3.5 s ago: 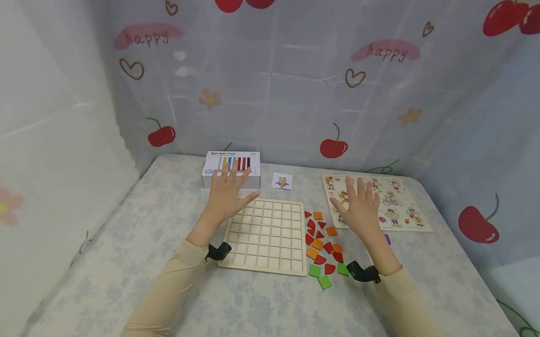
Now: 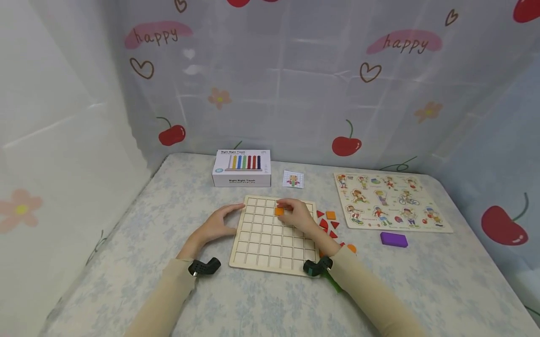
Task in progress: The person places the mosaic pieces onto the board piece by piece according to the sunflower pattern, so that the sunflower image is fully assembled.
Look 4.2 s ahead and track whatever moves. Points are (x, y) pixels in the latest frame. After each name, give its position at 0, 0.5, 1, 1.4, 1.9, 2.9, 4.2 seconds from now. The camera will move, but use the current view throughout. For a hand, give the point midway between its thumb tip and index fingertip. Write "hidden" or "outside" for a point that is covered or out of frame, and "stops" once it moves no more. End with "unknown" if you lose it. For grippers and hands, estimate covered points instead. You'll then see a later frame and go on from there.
red triangle tile: (320, 214) (320, 214) (320, 214) (320, 214) (321, 212) (288, 215) (288, 214)
right hand: (279, 209) (283, 209) (322, 207) (321, 211) (321, 210) (290, 210) (317, 212)

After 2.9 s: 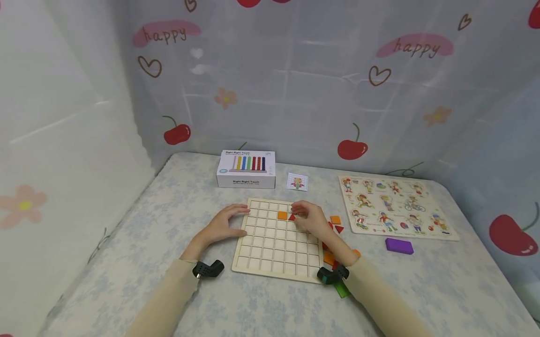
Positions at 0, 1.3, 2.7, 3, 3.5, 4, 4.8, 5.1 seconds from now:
red triangle tile: (339, 229) hidden (316, 221) (285, 215) (272, 215) stops
right hand: (294, 212) (322, 215) (316, 217) (287, 211) (275, 210) (277, 209) (338, 211) (339, 215)

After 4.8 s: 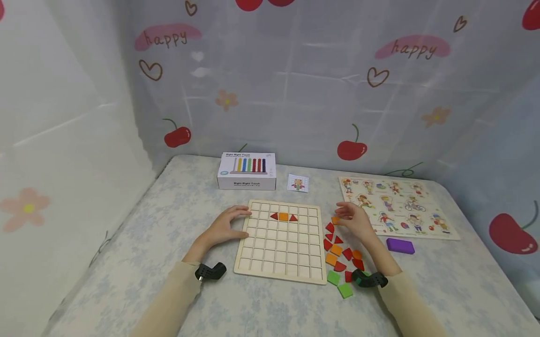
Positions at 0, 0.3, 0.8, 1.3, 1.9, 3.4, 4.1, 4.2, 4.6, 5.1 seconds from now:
orange square tile: (336, 220) (336, 221) (335, 218) (293, 218) (273, 224) stops
orange round tile: (357, 255) (357, 255) (357, 255) (357, 255) (357, 255) (357, 255) (357, 250) (356, 249) (355, 243) (300, 224)
right hand: (338, 212) (340, 215) (338, 214) (298, 216) (275, 223) (344, 230) (354, 245) (354, 244) (352, 240) (299, 223)

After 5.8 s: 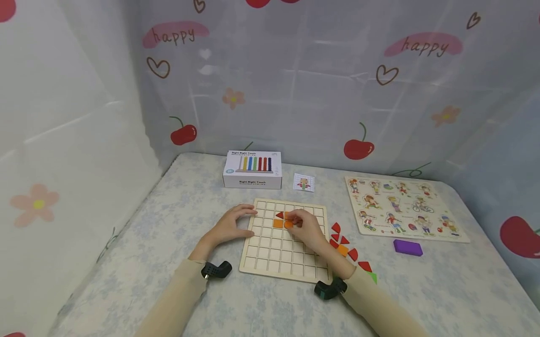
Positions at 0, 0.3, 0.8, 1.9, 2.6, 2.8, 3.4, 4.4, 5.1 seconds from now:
orange square tile: (343, 250) (343, 250) hidden hidden (329, 250) (328, 249) (325, 245) (299, 226) (299, 226)
right hand: (289, 223) (299, 223) (335, 236) unknown

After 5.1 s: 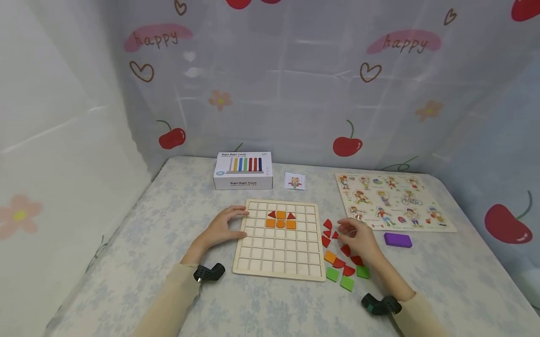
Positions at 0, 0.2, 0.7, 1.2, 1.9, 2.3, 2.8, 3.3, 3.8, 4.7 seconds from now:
red triangle tile: (335, 235) (335, 235) (335, 234) (319, 234) (293, 235) stops
right hand: (339, 229) (337, 230) (335, 232) (319, 230) (294, 233) (293, 231) (293, 231) (317, 233) (335, 240) (330, 231)

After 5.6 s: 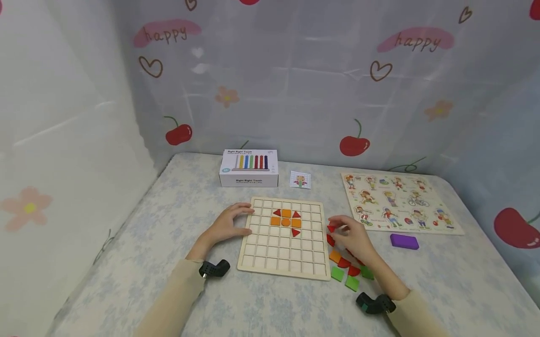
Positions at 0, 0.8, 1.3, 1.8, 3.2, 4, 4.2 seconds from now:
red triangle tile: (332, 228) (276, 230) stops
orange square tile: (335, 256) (335, 256) (335, 256) hidden (321, 240) (285, 231) (286, 231)
right hand: (329, 226) (277, 228) (276, 228) (295, 225) (321, 237) (285, 229) (285, 229)

